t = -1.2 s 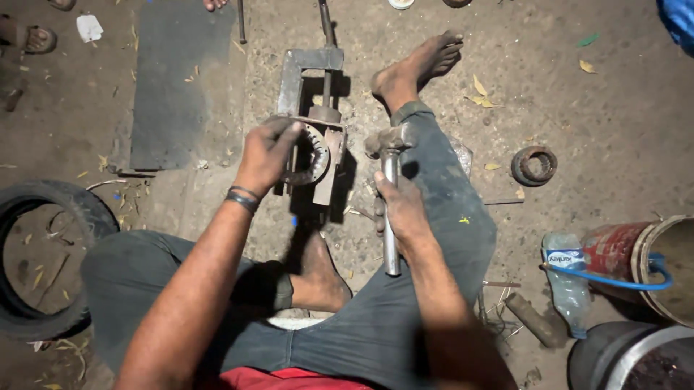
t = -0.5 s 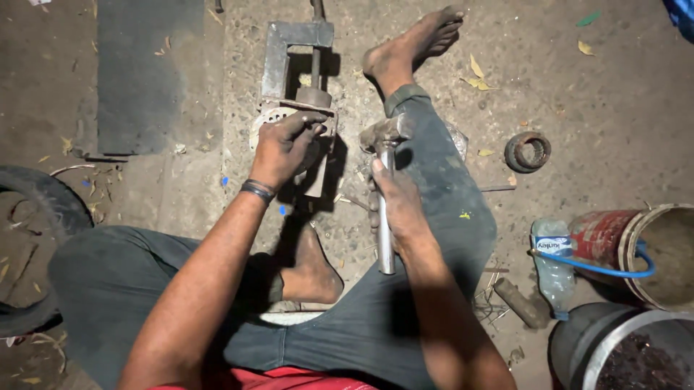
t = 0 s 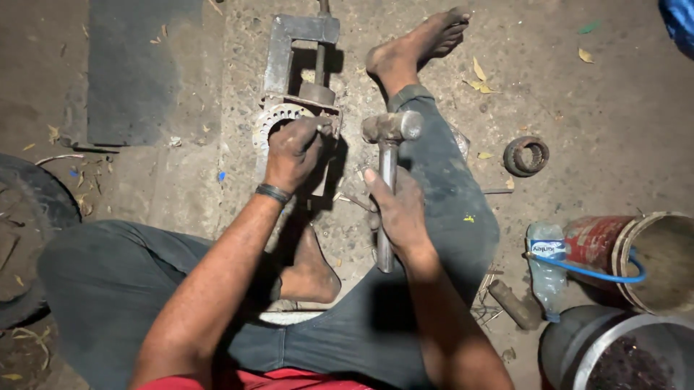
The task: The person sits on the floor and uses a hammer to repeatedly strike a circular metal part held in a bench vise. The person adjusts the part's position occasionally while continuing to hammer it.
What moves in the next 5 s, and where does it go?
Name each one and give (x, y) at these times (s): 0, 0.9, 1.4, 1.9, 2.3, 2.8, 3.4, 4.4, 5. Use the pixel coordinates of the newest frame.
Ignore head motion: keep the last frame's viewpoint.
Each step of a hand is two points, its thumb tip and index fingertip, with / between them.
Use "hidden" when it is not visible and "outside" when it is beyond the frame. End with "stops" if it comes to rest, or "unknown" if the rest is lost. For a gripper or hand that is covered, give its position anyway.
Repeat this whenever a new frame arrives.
metal-handled hammer: (387, 163) (418, 174) (403, 150) (387, 154) (383, 156) (390, 153) (391, 154) (347, 151) (360, 146)
thin metal punch: hidden hidden hidden hidden hidden (283, 138) (284, 133) (280, 121) (299, 123)
left hand: (318, 139)/(323, 120) (328, 138)/(335, 119) (328, 131)/(332, 114) (322, 147)/(335, 122) (318, 139)/(331, 116) (268, 124)/(265, 110) (275, 123)/(261, 107) (270, 125)/(262, 111) (307, 124)/(309, 116)
right hand: (368, 173)/(373, 188) (381, 179)/(380, 178) (375, 172)/(380, 156) (366, 176)/(371, 199) (370, 165)/(367, 176) (377, 160)/(375, 175) (375, 159)/(377, 177) (334, 155)/(341, 171) (344, 147)/(350, 168)

